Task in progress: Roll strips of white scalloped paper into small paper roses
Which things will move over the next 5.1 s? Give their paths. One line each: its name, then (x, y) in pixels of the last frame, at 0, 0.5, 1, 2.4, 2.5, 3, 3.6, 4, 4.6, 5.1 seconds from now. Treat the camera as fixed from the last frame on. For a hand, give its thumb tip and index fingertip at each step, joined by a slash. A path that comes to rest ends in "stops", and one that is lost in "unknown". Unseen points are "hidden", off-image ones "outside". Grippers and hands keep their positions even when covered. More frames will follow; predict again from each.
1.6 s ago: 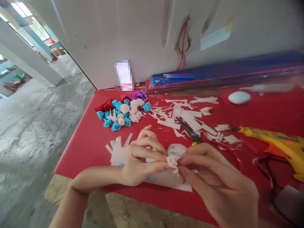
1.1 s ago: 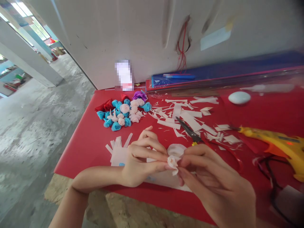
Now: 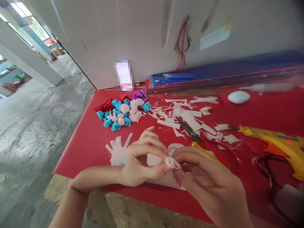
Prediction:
small white paper rose: (172, 163) (168, 166) (166, 170) (173, 187) (174, 184) (174, 163) (174, 165) (168, 173) (168, 172) (174, 179)
left hand: (179, 167)/(168, 165) (182, 171)/(167, 165) (181, 172)/(164, 166) (189, 198)/(171, 181) (188, 191)/(173, 178) (182, 168)/(173, 161) (190, 179)/(174, 162) (179, 176)/(173, 174) (169, 172)/(174, 172) (175, 192)/(181, 172)
right hand: (171, 161)/(173, 167) (172, 166)/(173, 174) (171, 168)/(174, 171) (171, 180)/(170, 189) (174, 178)/(173, 187) (177, 162)/(176, 164) (177, 164)/(179, 171) (181, 172)/(177, 175) (165, 172)/(172, 173) (185, 172)/(176, 172)

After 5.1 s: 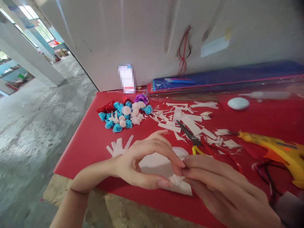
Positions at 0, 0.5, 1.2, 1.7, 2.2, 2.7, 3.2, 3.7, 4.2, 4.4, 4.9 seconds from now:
small white paper rose: (176, 181) (178, 180) (177, 177) (176, 168) (177, 163) (177, 164) (176, 161) (173, 156) (162, 167) (163, 179) (164, 181)
left hand: (178, 192)/(183, 173) (179, 190)/(181, 173) (181, 188)/(181, 174) (180, 182)/(179, 168) (174, 165)/(172, 167) (175, 165)/(172, 167) (175, 162)/(173, 165) (172, 156)/(171, 159) (143, 148)/(146, 146) (143, 149)/(146, 149) (145, 151)/(148, 149)
right hand: (186, 175)/(178, 174) (189, 173)/(177, 175) (186, 172)/(174, 171) (179, 162)/(180, 166) (174, 161)/(176, 168) (176, 163)/(177, 170) (175, 162)/(177, 165) (172, 157)/(174, 160) (163, 164)/(161, 170) (165, 174)/(162, 183) (165, 175)/(162, 185)

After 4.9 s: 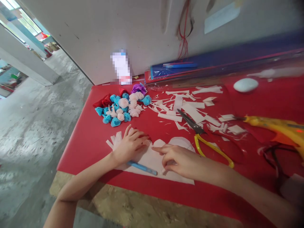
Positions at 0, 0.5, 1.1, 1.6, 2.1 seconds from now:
small white paper rose: (165, 172) (166, 172) (166, 172) (165, 172) (160, 162)
right hand: (167, 166)/(164, 176) (167, 165)/(165, 177) (167, 165)/(165, 176) (166, 166)/(165, 176) (158, 155)/(156, 162)

